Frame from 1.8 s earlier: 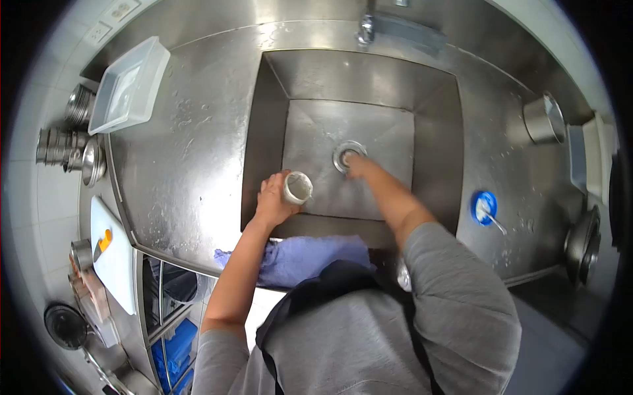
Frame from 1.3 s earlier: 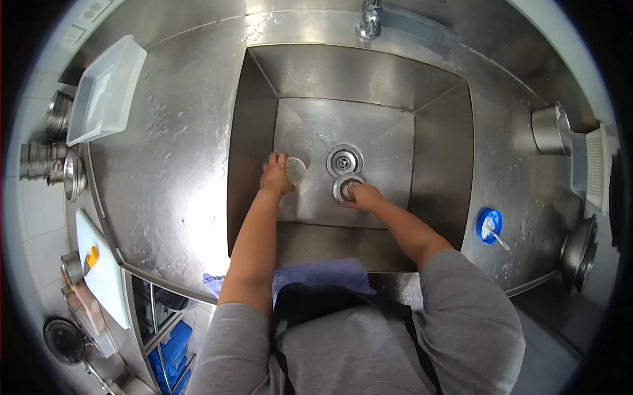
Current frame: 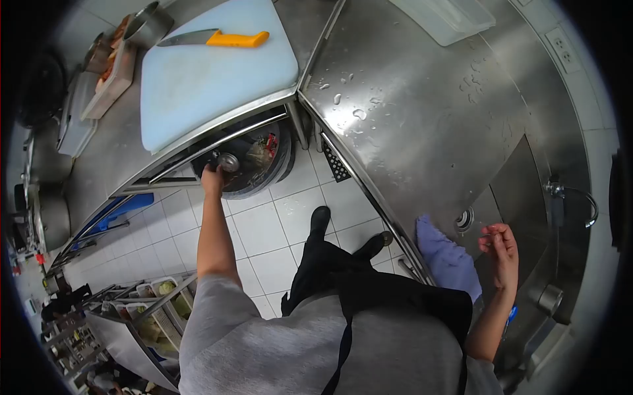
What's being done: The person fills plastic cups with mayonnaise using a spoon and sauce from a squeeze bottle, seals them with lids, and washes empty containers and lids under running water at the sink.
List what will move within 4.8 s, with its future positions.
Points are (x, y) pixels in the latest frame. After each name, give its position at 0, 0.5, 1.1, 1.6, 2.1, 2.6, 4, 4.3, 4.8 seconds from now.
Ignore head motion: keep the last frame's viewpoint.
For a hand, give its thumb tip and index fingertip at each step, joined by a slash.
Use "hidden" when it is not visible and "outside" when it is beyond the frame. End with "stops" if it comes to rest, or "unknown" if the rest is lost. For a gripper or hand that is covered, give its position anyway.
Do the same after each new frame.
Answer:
clear mayonnaise jar: (451, 208) (451, 208) (451, 208) (454, 208) (458, 209) (463, 214) (489, 239) stops
blue jar lid: (511, 314) (511, 314) (511, 314) (511, 314) (511, 314) (511, 314) (513, 238) (502, 226) (495, 230)
metal spoon: (509, 323) (509, 323) (509, 323) (509, 323) (509, 323) (509, 323) (516, 236) (505, 222) hidden
metal sink strainer: (225, 164) (248, 183) (243, 155) (511, 241) (469, 236) (490, 231) hidden hidden hidden
left hand: (220, 164)/(220, 167) (240, 184)/(240, 182) (268, 204)/(240, 188) (505, 225)/(501, 226) (455, 219)/(464, 192) (456, 221)/(471, 209) (512, 229)/(509, 226) (500, 218)/(496, 211) (496, 230)/(492, 218)
right hand: (497, 233)/(493, 228) (477, 265)/(477, 256) (559, 203)/(568, 204) (517, 228)/(506, 216) (469, 241)/(468, 242) (489, 226)/(487, 226) (520, 239)/(520, 237) (508, 227)/(508, 226) (504, 221)/(501, 220)

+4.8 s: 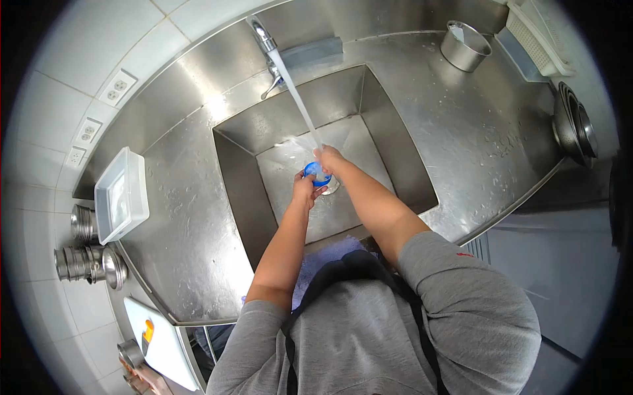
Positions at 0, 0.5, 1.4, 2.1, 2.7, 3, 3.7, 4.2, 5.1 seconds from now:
blue jar lid: (316, 174) (316, 167) (313, 158) (314, 152) (308, 156) (313, 156) (325, 161) (331, 149) (330, 144)
round steel pot: (465, 46) (465, 46) (465, 46) (465, 46) (465, 46) (465, 46) (465, 46) (465, 46) (395, 35)
left hand: (315, 175)/(307, 170) (314, 169)/(307, 159) (301, 151)/(307, 149) (308, 142)/(309, 144) (298, 147)/(306, 151) (310, 159)/(306, 149) (316, 142)/(312, 139) (318, 150)/(318, 144) (319, 149)/(314, 141)
right hand: (312, 153)/(314, 153) (311, 149)/(312, 149) (331, 163)/(323, 162) (311, 139)/(312, 138) (318, 164)/(317, 167) (300, 140)/(301, 138) (308, 140)/(308, 133) (426, 112)/(427, 108) (384, 48)/(386, 45)

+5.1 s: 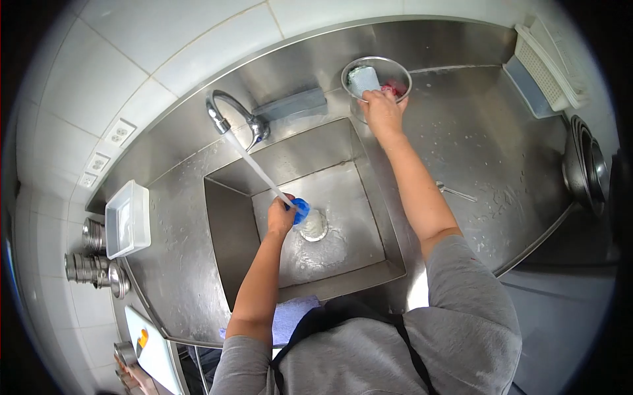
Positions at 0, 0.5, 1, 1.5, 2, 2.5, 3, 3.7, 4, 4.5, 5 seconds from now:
blue jar lid: (297, 210) (281, 214) (254, 232) (255, 248) (255, 248) (261, 251) (264, 250) (281, 246) (276, 230) stops
metal spoon: (455, 192) (455, 192) (455, 192) (455, 192) (455, 192) (455, 192) (455, 192) (455, 192) (441, 187) (311, 211) (295, 232)
round steel pot: (377, 85) (360, 93) stops
pale mesh sponge: (364, 80) (346, 76) (262, 232) (270, 247) (268, 245) (286, 251) (290, 242) (336, 226) (450, 211) (328, 240) (298, 216)
left hand: (295, 208)/(291, 199) (277, 208)/(274, 207) (237, 219)/(264, 208) (252, 228)/(267, 226) (249, 227)/(266, 227) (262, 227)/(275, 232) (257, 232)/(273, 231) (274, 231)/(276, 232) (286, 228)/(275, 222) (303, 225)/(315, 222) (296, 233)/(304, 238)
right hand: (360, 104)/(364, 99) (346, 87)/(361, 67) (275, 240)/(255, 227) (275, 247)/(269, 240) (274, 244)/(265, 241) (281, 250)/(276, 239) (294, 253)/(284, 245) (342, 235)/(337, 217) (441, 200)/(451, 182) (310, 227)/(313, 212) (292, 223)/(289, 209)

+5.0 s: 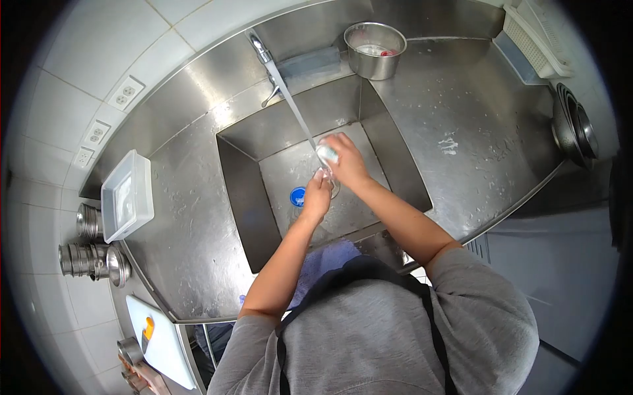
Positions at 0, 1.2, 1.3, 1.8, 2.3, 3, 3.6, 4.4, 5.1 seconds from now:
clear mayonnaise jar: (331, 185) (331, 185) (331, 185) (305, 177) (295, 149) (291, 146) (290, 145) (294, 155) (285, 150)
metal spoon: (325, 170) (296, 192) (300, 189) hidden hidden (310, 198) stops
pale mesh sponge: (327, 154) (365, 48) stops
left hand: (325, 172)/(334, 177) (298, 194)/(300, 195) (299, 198)/(299, 199) (308, 186)/(303, 192) (281, 141)/(295, 142) (280, 135)/(287, 138) (276, 137)/(283, 142) (288, 145)/(296, 153) (287, 144)/(268, 146)
right hand: (324, 158)/(322, 143) (328, 92)/(329, 85) (323, 147)/(323, 145) (312, 178)/(313, 176) (295, 158)/(298, 160) (292, 162)/(293, 163) (293, 158)/(289, 161) (296, 178)/(287, 168) (307, 153)/(308, 153)

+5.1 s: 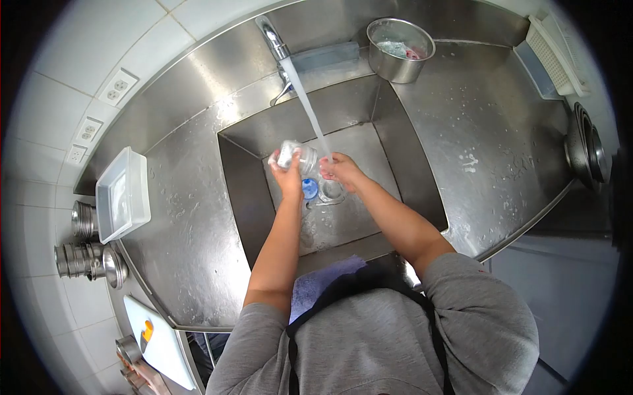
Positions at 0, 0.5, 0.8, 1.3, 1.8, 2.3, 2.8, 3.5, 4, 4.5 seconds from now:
clear mayonnaise jar: (296, 157) (313, 163) (314, 163) (310, 172) (304, 171) (297, 155) (298, 152) (295, 151) (311, 164) (338, 156)
left hand: (297, 150)/(275, 150) (295, 148)/(309, 152) (306, 149)/(314, 156) (293, 155)/(307, 161) (290, 154)/(302, 158) (290, 144)/(293, 143) (303, 151)/(292, 141) (295, 143)/(287, 137) (291, 153)/(310, 158) (326, 160)/(335, 161)
right hand: (319, 160)/(318, 159) (316, 189)/(311, 182) (309, 182)/(299, 177) (323, 185)/(314, 179) (317, 184)/(308, 172) (304, 139)/(305, 147) (302, 146)/(305, 154) (305, 154)/(306, 157) (324, 153)/(320, 149) (335, 170)/(340, 151)

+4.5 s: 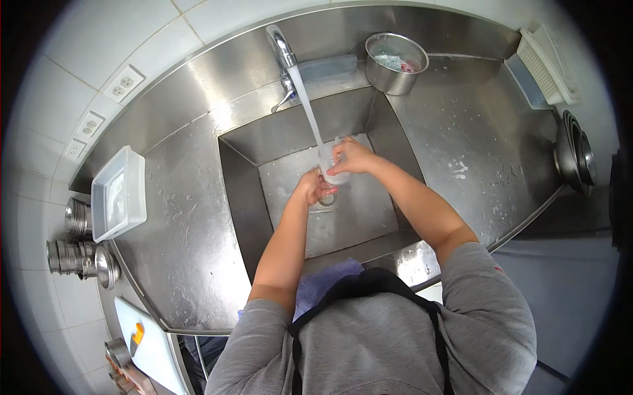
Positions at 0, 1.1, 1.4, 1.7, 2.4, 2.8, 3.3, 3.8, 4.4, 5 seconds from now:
clear mayonnaise jar: (334, 163) (318, 169) (323, 174) (320, 169) (313, 172) (319, 170) (307, 169) (310, 164) (309, 180) (303, 192)
pale mesh sponge: (389, 62) (389, 62) (389, 62) (389, 62) (389, 62) (389, 62) (389, 62) (386, 60) (389, 96) (312, 198)
left hand: (323, 167)/(331, 168) (302, 157)/(305, 153) (315, 153)/(321, 156) (305, 152)/(314, 155) (298, 157)/(315, 156) (306, 163)/(321, 166) (295, 162)/(308, 164) (324, 165)/(315, 151) (290, 167)/(296, 166) (282, 174)/(289, 169)
right hand: (332, 176)/(336, 158) (312, 184)/(304, 171) (328, 199)/(320, 178) (314, 188)/(310, 176) (295, 166)/(299, 170) (317, 196)/(320, 193) (304, 169)/(306, 171) (394, 56)/(389, 43) (402, 95)/(402, 89) (324, 207)/(312, 190)

